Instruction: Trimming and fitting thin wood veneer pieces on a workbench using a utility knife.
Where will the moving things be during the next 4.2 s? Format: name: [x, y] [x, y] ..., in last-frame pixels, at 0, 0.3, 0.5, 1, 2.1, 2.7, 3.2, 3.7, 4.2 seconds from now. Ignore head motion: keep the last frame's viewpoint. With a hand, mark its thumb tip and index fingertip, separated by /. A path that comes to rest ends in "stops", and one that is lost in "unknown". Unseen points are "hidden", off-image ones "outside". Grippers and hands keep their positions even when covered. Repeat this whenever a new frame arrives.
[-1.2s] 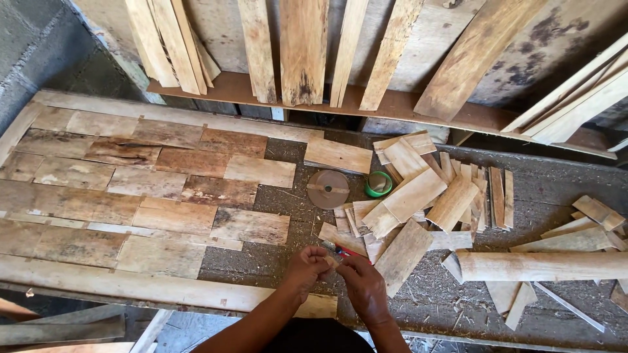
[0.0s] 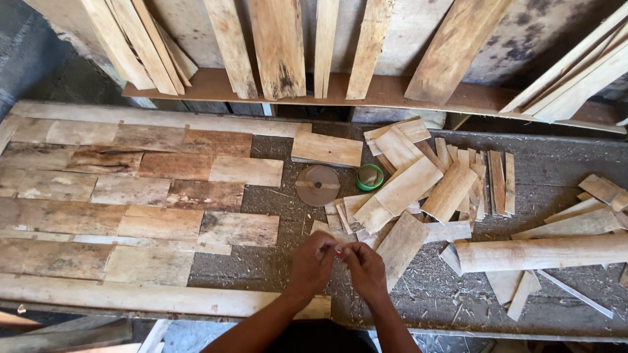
short strip of brown paper tape: [341, 238] [345, 232] [348, 222] [359, 184] [360, 176] [370, 176] [366, 181] [360, 177] [349, 178]
left hand: [336, 244]/[335, 245] [340, 228]/[339, 227] [342, 214]/[341, 213] [356, 179]/[351, 173] [362, 174]/[339, 177] [352, 165]/[341, 172] [358, 181]/[354, 177] [351, 180]/[346, 176] [344, 180]/[338, 177]
right hand: [346, 250]/[342, 250] [352, 235]/[350, 238] [356, 222]/[355, 223] [365, 188]/[367, 187] [366, 179]/[375, 176] [379, 181]/[390, 172] [378, 178]/[383, 166] [367, 194]/[355, 171] [378, 195]/[372, 165]

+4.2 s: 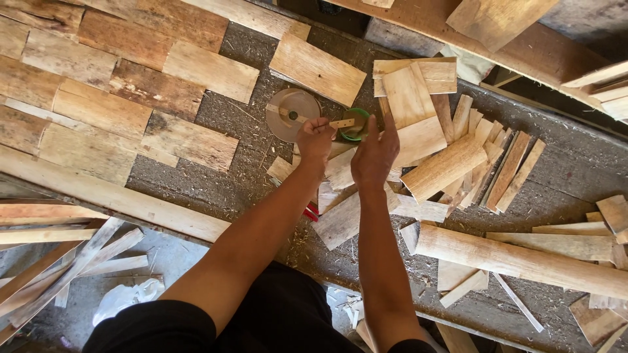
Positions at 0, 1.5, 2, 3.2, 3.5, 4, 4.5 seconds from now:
red utility knife: [311, 211] [311, 211] [310, 195] [227, 190] [225, 189] [223, 187] [220, 185]
short strip of brown paper tape: [341, 124] [272, 188] [240, 178] [216, 170] [216, 170] [218, 167] [222, 162]
left hand: [334, 125]/[328, 121] [271, 192]/[274, 191] [239, 183]/[245, 170] [220, 182]/[220, 162] [221, 181]/[219, 160] [221, 179]/[222, 159] [224, 176]/[225, 156]
right hand: [371, 151]/[370, 113] [283, 184]/[295, 167] [315, 205]/[324, 196] [250, 194]/[244, 183] [249, 193]/[243, 182] stops

